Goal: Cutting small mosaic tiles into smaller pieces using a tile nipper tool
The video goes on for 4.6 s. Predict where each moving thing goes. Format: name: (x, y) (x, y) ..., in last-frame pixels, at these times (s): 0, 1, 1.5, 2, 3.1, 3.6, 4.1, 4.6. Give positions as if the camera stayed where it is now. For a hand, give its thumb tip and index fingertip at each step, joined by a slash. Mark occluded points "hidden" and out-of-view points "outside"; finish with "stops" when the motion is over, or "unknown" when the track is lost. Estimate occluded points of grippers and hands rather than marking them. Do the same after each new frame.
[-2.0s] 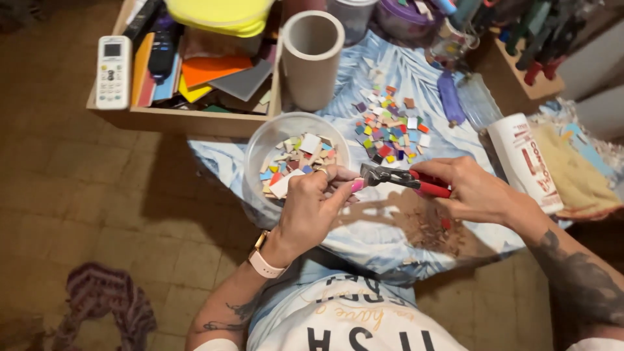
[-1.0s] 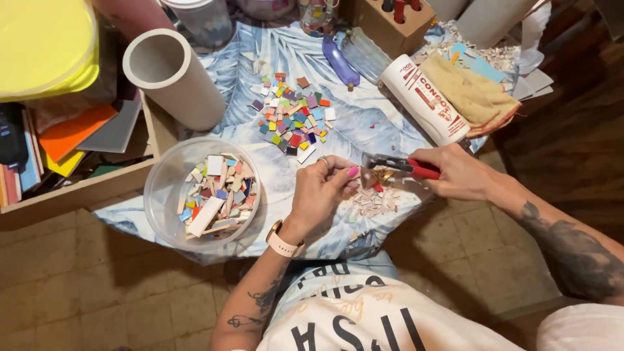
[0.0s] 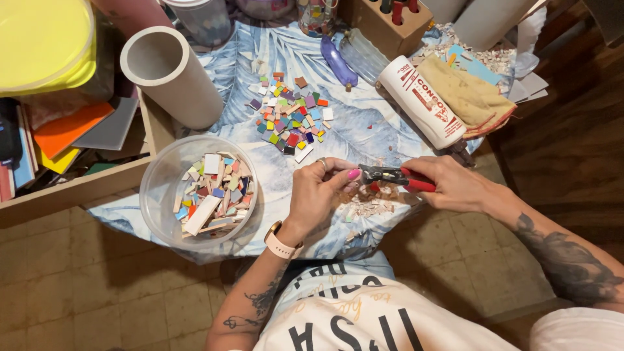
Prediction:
left hand: (355, 170)/(355, 166) (356, 174)/(356, 170) (350, 170)/(350, 165) (359, 177)/(361, 165) (354, 173)/(361, 164) (357, 174)/(355, 188) stops
right hand: (419, 195)/(401, 176) (420, 197)/(400, 174) (424, 193)/(409, 174) (421, 197)/(403, 175) (422, 199)/(410, 186) (426, 197)/(410, 181) (426, 197)/(414, 184) (423, 194)/(402, 171)

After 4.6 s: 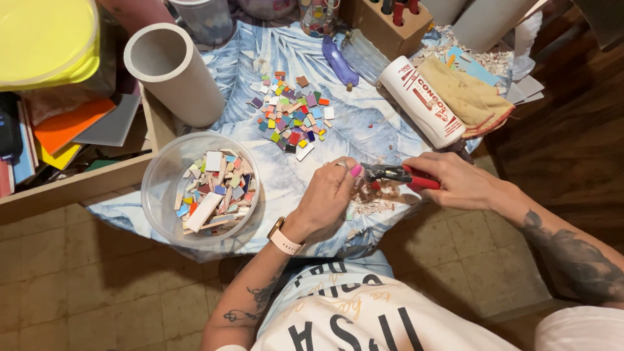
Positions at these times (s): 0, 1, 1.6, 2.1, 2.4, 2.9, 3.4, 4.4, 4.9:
red-handled tile nippers: (402, 175) (401, 175) (400, 177) (399, 178) (399, 179) (401, 157) (382, 162) (397, 180) (396, 180)
left hand: (359, 167)/(359, 184) (358, 169)/(357, 188) (357, 171)/(353, 190) (355, 172)/(354, 193) (355, 171)/(352, 191) (359, 177)/(366, 197) (367, 174)/(371, 198) (353, 169)/(352, 186) (354, 172)/(352, 189)
right hand: (424, 191)/(402, 168) (422, 190)/(409, 177) (419, 195)/(401, 173) (423, 193)/(410, 182) (422, 195)/(411, 183) (370, 191)/(386, 162) (369, 184)/(383, 160) (408, 198)/(398, 175) (414, 200)/(400, 180)

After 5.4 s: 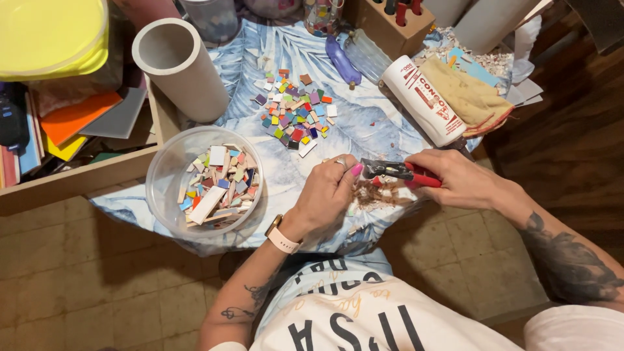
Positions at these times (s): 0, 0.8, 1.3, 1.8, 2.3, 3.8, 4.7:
red-handled tile nippers: (402, 173) (405, 175) (406, 177) (404, 177) (404, 179) (419, 139) (428, 123)
left hand: (358, 166)/(355, 183) (363, 172)/(360, 188) (363, 170)/(360, 188) (362, 169)/(360, 188) (361, 172)/(359, 189) (322, 133)/(315, 138) (284, 234)/(271, 228)
right hand: (420, 192)/(405, 168) (426, 195)/(417, 182) (423, 195)/(404, 170) (420, 196)/(406, 176) (426, 195)/(415, 183) (405, 159)/(402, 158) (411, 151)/(407, 139)

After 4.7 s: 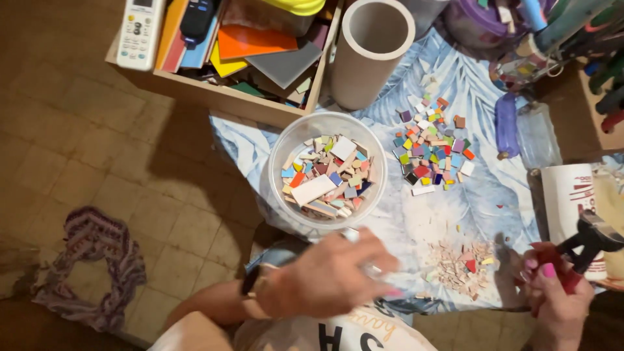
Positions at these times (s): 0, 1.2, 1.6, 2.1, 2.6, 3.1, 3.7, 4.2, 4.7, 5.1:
red-handled tile nippers: (581, 253) (538, 253) (544, 252) (543, 254) (543, 248) (544, 249) (548, 252) (551, 255) (539, 249) (538, 269)
small lime green tile piece: hidden hidden hidden hidden hidden (402, 206) (393, 254) (424, 250) (449, 247) (466, 245)
left hand: (405, 294)/(390, 275) (283, 147)/(290, 154) (311, 159)/(301, 167) (304, 173)/(307, 181) (319, 177)/(319, 184) (391, 207)/(396, 213) (364, 186)/(365, 171) (345, 252)/(347, 235) (396, 269)/(403, 263) (472, 256)/(459, 245)
right hand: (541, 268)/(538, 249) (524, 255)/(519, 247) (520, 256)/(516, 245) (518, 262)/(519, 247) (515, 264)/(516, 249) (519, 268)/(519, 251) (523, 272)/(521, 253) (529, 272)/(524, 254) (519, 269)/(519, 253) (501, 284)/(513, 268)

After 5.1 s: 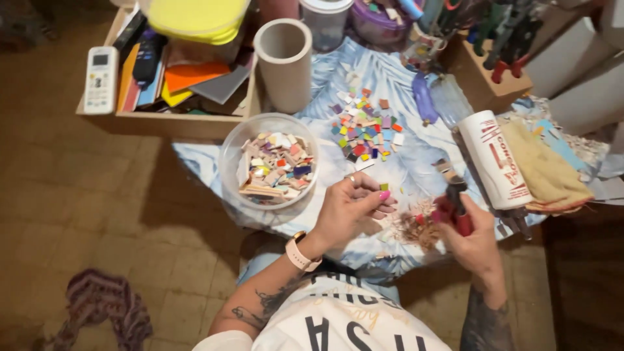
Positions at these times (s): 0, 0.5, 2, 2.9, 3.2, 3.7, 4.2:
red-handled tile nippers: (455, 198) (455, 194) (446, 214) (444, 220) stops
small lime green tile piece: (384, 187) (406, 211) (401, 203) (408, 207) stops
left hand: (388, 193)/(381, 190) (407, 217)/(403, 215) (399, 191)/(391, 217) (407, 201)/(397, 219) (408, 203)/(398, 221) stops
right hand: (431, 219)/(438, 204) (417, 217)/(424, 197) (467, 236)/(451, 210) (464, 245)/(448, 222) (466, 247)/(452, 231) (468, 245)/(455, 232) (465, 249)/(447, 220)

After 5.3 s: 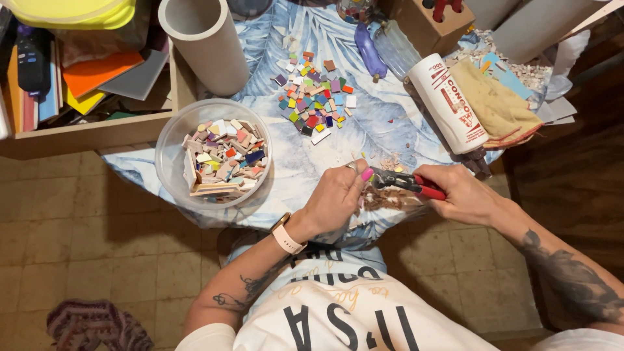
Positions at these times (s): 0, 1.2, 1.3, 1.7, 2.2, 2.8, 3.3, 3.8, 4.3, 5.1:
red-handled tile nippers: (408, 182) (409, 184) (409, 185) (411, 186) (410, 186) (408, 187) (426, 166) (415, 164) (397, 174) (415, 173)
left hand: (368, 173)/(364, 191) (366, 172)/(364, 188) (366, 173)/(364, 189) (367, 175)/(366, 189) (367, 176)/(365, 187) (366, 175)/(364, 189) (366, 180)/(380, 175) (357, 179)/(369, 172) (362, 179)/(368, 171) (366, 171)/(360, 193)
right hand: (428, 199)/(419, 189) (429, 205)/(418, 190) (429, 205)/(419, 191) (432, 203)/(422, 192) (429, 206)/(412, 182) (426, 208)/(412, 185) (418, 189)/(415, 169) (390, 192)/(400, 166) (367, 185)/(387, 166) (413, 187)/(412, 166)

